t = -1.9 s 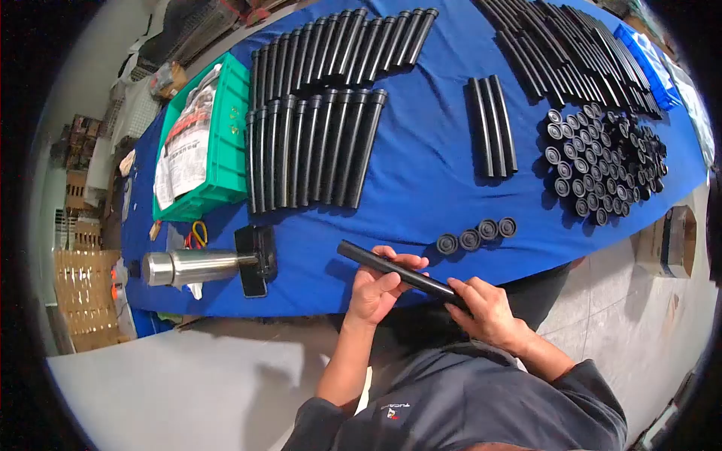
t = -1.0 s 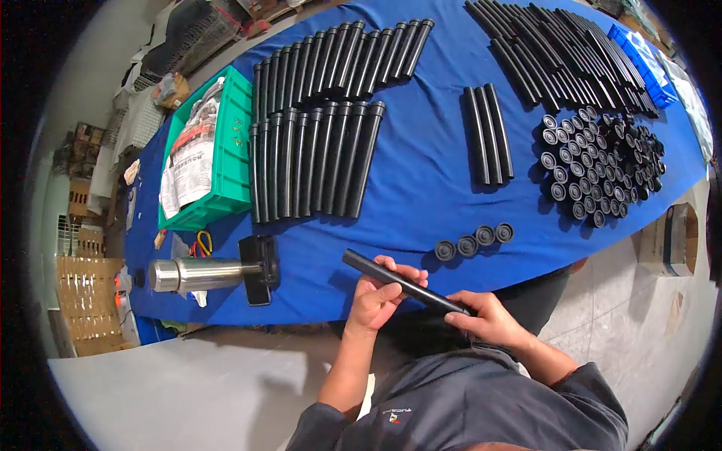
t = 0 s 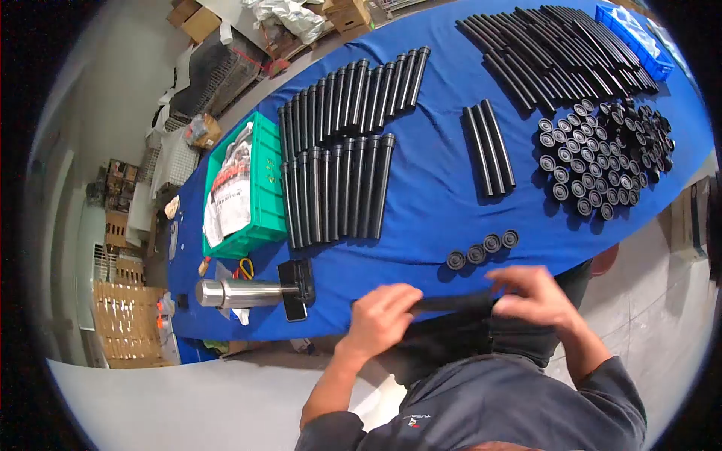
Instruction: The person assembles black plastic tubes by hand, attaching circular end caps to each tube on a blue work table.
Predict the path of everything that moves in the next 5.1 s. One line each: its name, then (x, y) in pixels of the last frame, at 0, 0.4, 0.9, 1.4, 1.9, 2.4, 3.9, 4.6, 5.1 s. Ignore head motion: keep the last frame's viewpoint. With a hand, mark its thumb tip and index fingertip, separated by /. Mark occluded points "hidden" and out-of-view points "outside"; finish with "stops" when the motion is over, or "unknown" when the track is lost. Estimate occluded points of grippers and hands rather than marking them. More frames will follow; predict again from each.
black plastic tube with end cap: (442, 303) (325, 183) (322, 183) (325, 185) (329, 190) stops
black plastic tube: (479, 151) (479, 151) (479, 151) (479, 151) (479, 151) (436, 157) (400, 322) (441, 327) (391, 312)
left hand: (411, 314)/(418, 294) (330, 197)/(317, 174) (334, 187)/(324, 170) (337, 180)/(319, 163) (464, 177)/(488, 156) (448, 157)/(428, 134) (397, 333)/(397, 310) (409, 340)/(422, 326) (386, 323)/(393, 299)
right hand: (498, 298)/(494, 281) (539, 227)/(538, 226) (542, 226)/(540, 225) (541, 227)/(541, 225) (542, 228)/(541, 226) (544, 226)/(543, 225) (458, 362)/(445, 314) (461, 333)/(461, 314) (450, 366)/(439, 335)

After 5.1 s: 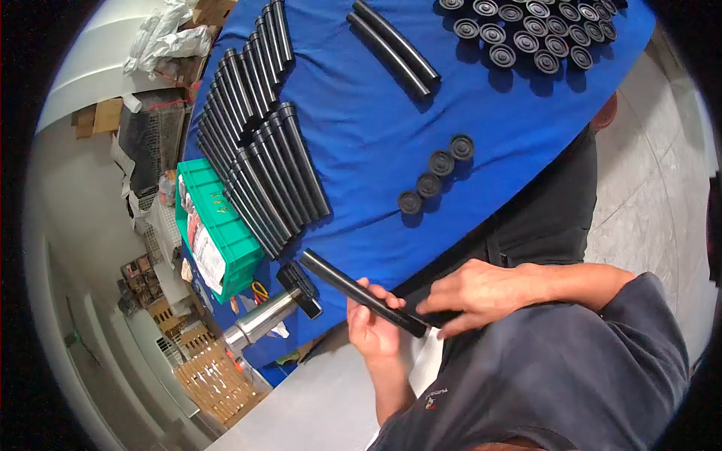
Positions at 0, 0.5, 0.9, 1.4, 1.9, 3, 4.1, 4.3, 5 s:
black plastic tube: (363, 294) (432, 304) (440, 302) (379, 270) (359, 281) (363, 282) (382, 260) stops
round black end cap: (461, 147) (461, 147) (461, 147) (461, 147) hidden (443, 257) (462, 245) (460, 247) (456, 257)
left hand: (363, 309)/(361, 279) (444, 323)/(433, 304) (433, 336)/(442, 311) (424, 317)/(408, 294) (368, 288)/(368, 266) (394, 281)/(377, 261) (386, 264)/(376, 246) (386, 266)/(377, 247) (379, 264)/(371, 245)
right hand: (444, 334)/(419, 303) (444, 319)/(422, 300) (442, 321)/(445, 296) (439, 260)/(439, 256) (471, 175)/(446, 132) (442, 274)/(429, 244) (450, 261)/(442, 240) (452, 263)/(443, 241) (441, 275)/(433, 250)

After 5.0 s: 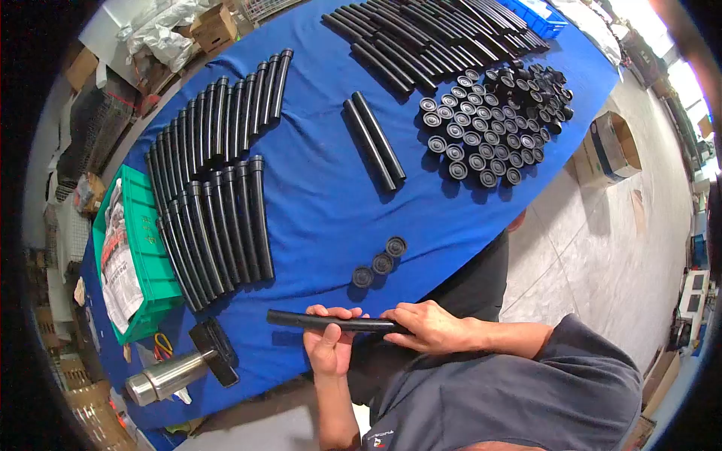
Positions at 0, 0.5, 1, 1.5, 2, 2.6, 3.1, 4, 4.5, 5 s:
black plastic tube: (335, 324) (330, 320) (332, 326) (323, 321) (324, 324) (322, 326) (320, 331) (354, 323) (367, 329) (380, 323)
left hand: (334, 328)/(323, 311) (333, 326)/(322, 308) (332, 329)/(324, 313) (335, 326)/(325, 308) (334, 323)/(324, 308) (334, 327)/(326, 309) (339, 327)/(326, 306) (219, 353)/(207, 351) (218, 345)/(208, 354) unknown
right hand: (388, 340)/(383, 318) (387, 331)/(381, 308) (390, 341)/(381, 317) (389, 331)/(382, 310) (389, 336)/(382, 312) (394, 347)/(389, 329) (384, 348)/(384, 338) (401, 348)/(394, 335) (404, 351)/(399, 340) unknown

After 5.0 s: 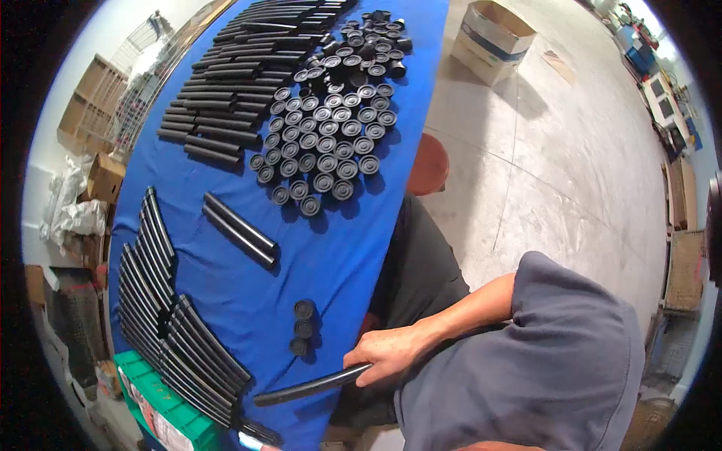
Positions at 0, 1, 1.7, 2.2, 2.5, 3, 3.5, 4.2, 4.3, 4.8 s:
black plastic tube: (323, 381) (332, 365) (322, 357) (130, 273) (141, 269) stops
black plastic tube: (238, 236) (238, 236) (238, 236) (238, 236) (238, 236) (238, 236) (235, 238) (222, 295) (233, 312) (269, 365)
round black end cap: hidden (374, 329) (367, 282) (118, 227) (129, 237) stops

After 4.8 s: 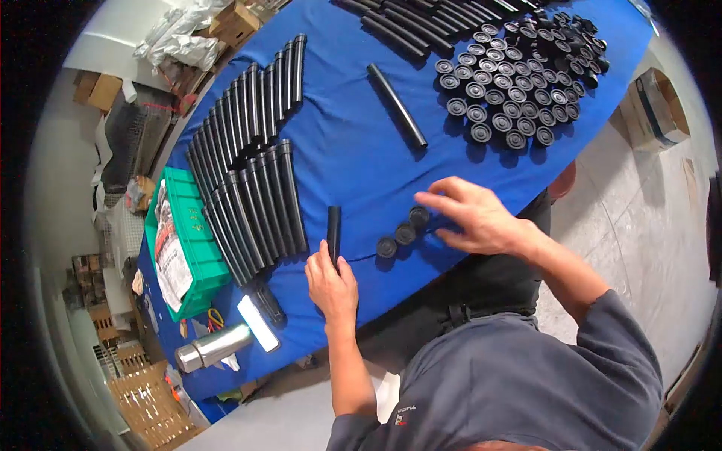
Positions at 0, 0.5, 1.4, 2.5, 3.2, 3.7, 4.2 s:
black plastic tube: (333, 250) (334, 252) (335, 251) (334, 252) (387, 271) (388, 284) (387, 277)
round black end cap: (387, 247) (383, 244) (345, 122) stops
left hand: (340, 261)/(322, 243) (341, 262)/(324, 244) (342, 261)/(325, 243) (342, 261)/(325, 244) (380, 288)/(371, 266) (384, 300)/(377, 282) (383, 296)/(373, 278)
right hand: (445, 231)/(423, 195) (404, 268)/(381, 238) (354, 147)/(352, 111) (454, 197)/(452, 142) (410, 280)/(390, 253) (421, 282)/(397, 256) (419, 275)/(401, 250)

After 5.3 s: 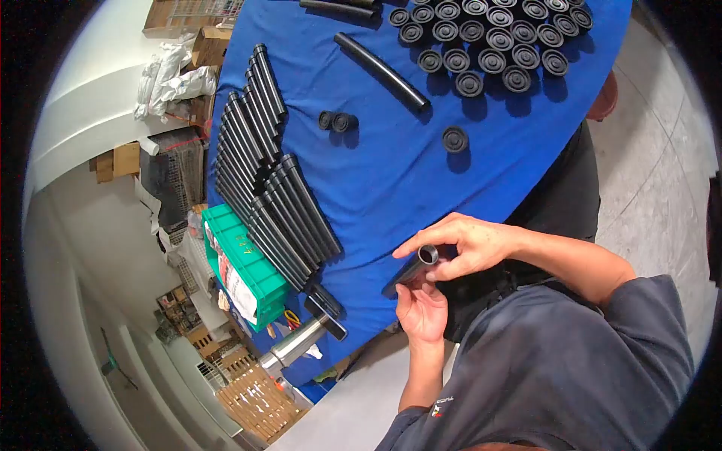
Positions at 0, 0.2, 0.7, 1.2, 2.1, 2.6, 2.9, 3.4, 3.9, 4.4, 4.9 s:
black plastic tube: (411, 272) (410, 276) (356, 274) (402, 274) (368, 275) (355, 264) (360, 265) (360, 264) (363, 261) stops
round black end cap: (455, 139) (455, 139) (455, 139) (455, 139) (452, 158) (416, 221) (417, 223) (420, 225) (427, 221) (423, 224) (428, 229)
left hand: (393, 289)/(403, 263) (395, 290)/(407, 265) (362, 283)/(361, 263) (400, 293)/(385, 282) (394, 272)/(373, 254) (376, 256)/(356, 245) (379, 255)/(363, 245) (383, 252)/(368, 243) (369, 260)/(359, 245) (372, 263)/(363, 252) (375, 261)/(368, 250)
right hand: (431, 283)/(407, 261) (431, 284)/(411, 264) (429, 291)/(410, 271) (424, 282)/(398, 255) (459, 175)/(435, 156) (415, 240)/(397, 218) (417, 244)/(400, 220) (417, 243)/(401, 220) (421, 247)/(409, 219) (410, 252)/(401, 229) (418, 250)/(402, 235)

